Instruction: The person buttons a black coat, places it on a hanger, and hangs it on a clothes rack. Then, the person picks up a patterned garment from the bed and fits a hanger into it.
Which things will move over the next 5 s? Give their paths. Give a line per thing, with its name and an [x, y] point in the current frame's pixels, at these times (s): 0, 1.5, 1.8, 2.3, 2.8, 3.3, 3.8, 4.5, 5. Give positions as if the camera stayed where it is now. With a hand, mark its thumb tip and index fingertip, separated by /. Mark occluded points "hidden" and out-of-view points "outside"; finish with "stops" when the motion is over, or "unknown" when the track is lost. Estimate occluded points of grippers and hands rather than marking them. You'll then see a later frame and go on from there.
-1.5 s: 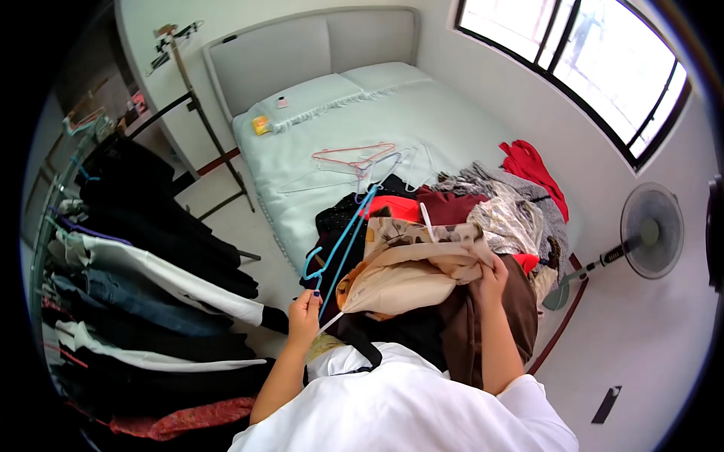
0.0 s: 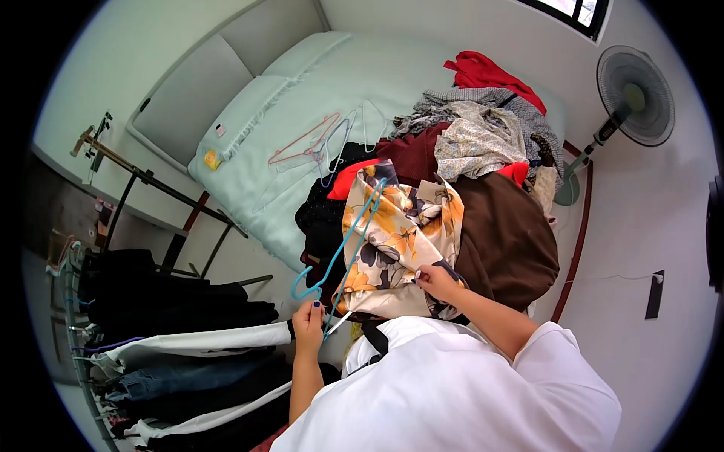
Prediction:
blue plastic hanger: [348, 245] [377, 264] [382, 257] [413, 247] [403, 239] [390, 247] [384, 267] [375, 266] [291, 259]
floral patterned garment: [398, 243] [402, 246] [407, 244] [411, 234] [412, 233] [409, 240] [406, 243] [400, 246] [327, 273]
left hand: [314, 302]/[321, 313] [334, 310]/[336, 319] [352, 310]/[348, 313] [386, 293]/[374, 299] [380, 290]/[369, 298] [351, 289]/[345, 303] [332, 308]/[327, 319] [315, 303]/[312, 314] [239, 282]/[231, 275]
right hand: [418, 284]/[419, 281] [434, 267]/[428, 270] [422, 282]/[419, 286] [402, 294]/[395, 295] [401, 292]/[397, 292] [402, 276]/[399, 280] [437, 244]/[429, 235] [440, 242]/[450, 214] [388, 230]/[394, 225]

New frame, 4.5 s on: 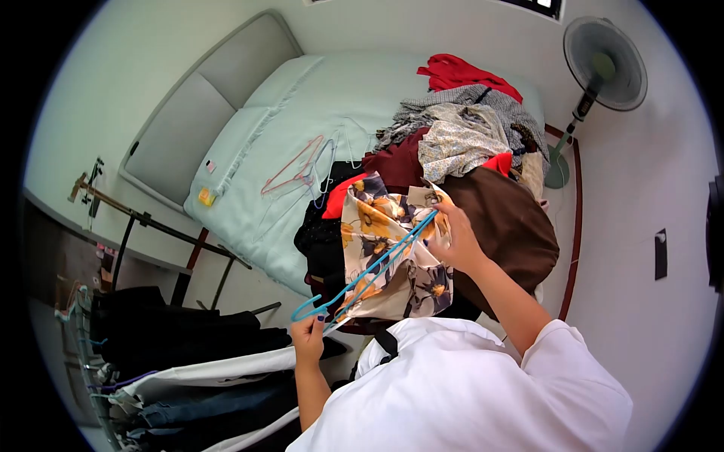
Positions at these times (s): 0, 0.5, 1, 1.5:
blue plastic hanger: [373, 271] [291, 272] [191, 240] [251, 385]
floral patterned garment: [394, 249] [326, 280] [243, 343] [286, 422]
left hand: [321, 315]/[320, 327] [245, 301]/[237, 295] [229, 378]/[208, 385] [293, 432]/[290, 434]
right hand: [431, 239]/[437, 211] [377, 232]/[383, 227] [315, 185]/[334, 194] [250, 338]/[275, 318]

